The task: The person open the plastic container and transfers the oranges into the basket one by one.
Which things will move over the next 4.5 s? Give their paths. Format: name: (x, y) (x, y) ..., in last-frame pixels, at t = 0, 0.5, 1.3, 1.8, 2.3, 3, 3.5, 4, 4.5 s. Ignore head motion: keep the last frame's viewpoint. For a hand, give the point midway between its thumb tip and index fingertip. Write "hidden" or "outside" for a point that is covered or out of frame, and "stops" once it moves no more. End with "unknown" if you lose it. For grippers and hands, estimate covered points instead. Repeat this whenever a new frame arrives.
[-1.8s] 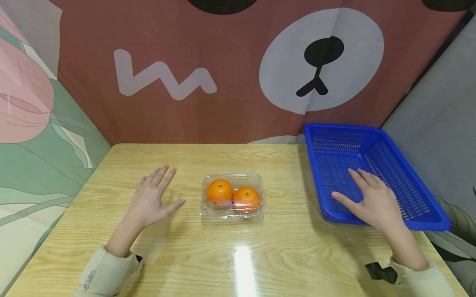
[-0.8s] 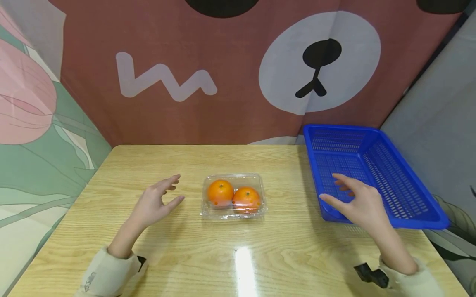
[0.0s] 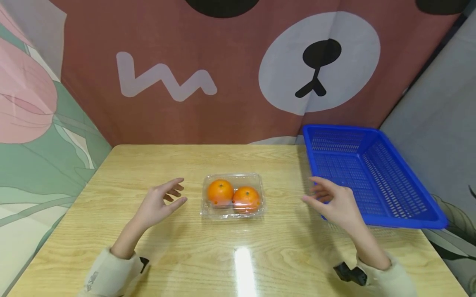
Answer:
left hand: (186, 190) (189, 193) (196, 194) (201, 194) (206, 195) (215, 196) (220, 198) stops
right hand: (307, 189) (287, 197) (273, 199) (269, 200) (266, 198) (263, 199) stops

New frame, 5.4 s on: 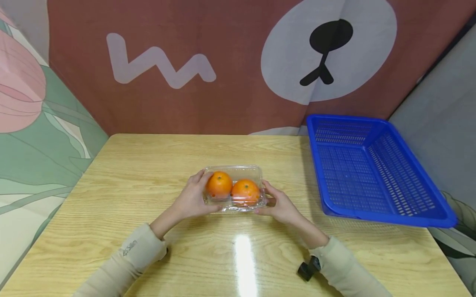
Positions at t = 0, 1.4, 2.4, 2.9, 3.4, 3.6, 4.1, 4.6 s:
left hand: (220, 191) (220, 188) (218, 185) (217, 183) (218, 183) (216, 182) (213, 182) (211, 178)

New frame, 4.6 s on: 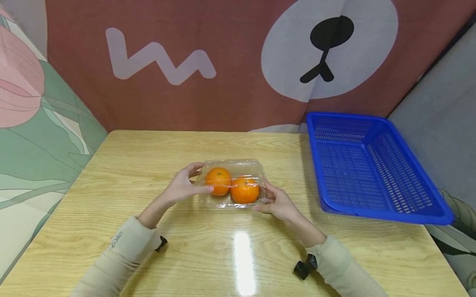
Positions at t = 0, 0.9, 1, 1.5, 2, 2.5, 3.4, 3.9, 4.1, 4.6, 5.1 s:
clear plastic clamshell container: (232, 184) (232, 180) (232, 180) (233, 174) (232, 170) (232, 169) (232, 168) (232, 172) stops
left hand: (210, 176) (207, 169) (206, 168) (204, 165) (203, 162) (204, 164) (205, 165) stops

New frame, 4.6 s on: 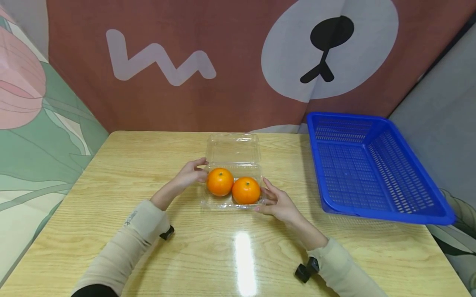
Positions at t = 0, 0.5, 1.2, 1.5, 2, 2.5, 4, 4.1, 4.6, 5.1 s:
left hand: (208, 167) (208, 166) (203, 175) (204, 180) stops

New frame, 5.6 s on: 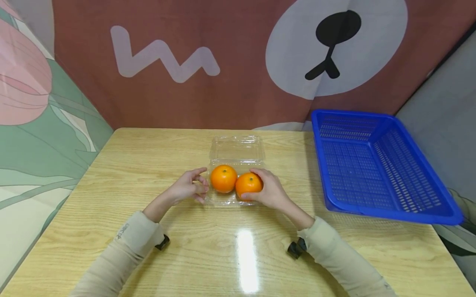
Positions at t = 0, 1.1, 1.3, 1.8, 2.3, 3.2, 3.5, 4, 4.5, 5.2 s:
orange: (249, 186) (252, 180) (253, 180) (256, 178) (259, 178) (266, 170) (270, 167) (278, 161) (292, 154) (314, 137)
right hand: (247, 183) (251, 177) (252, 177) (255, 176) (258, 174) (265, 166) (269, 164) (277, 158) (292, 148) (314, 129)

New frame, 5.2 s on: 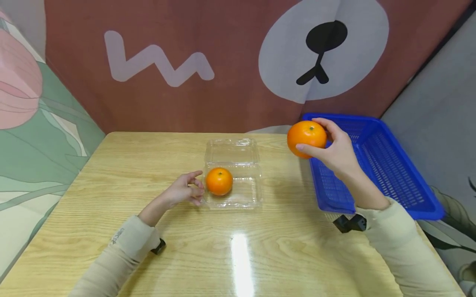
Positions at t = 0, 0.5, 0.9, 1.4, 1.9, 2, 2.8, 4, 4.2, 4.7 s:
orange: (307, 139) (317, 131) (326, 126) (336, 117) (340, 118) (340, 118) (338, 122) (328, 133) (326, 133) (324, 139)
right hand: (307, 131) (319, 123) (327, 118) (338, 108) (342, 108) (342, 109) (341, 113) (331, 125) (328, 127) (326, 134)

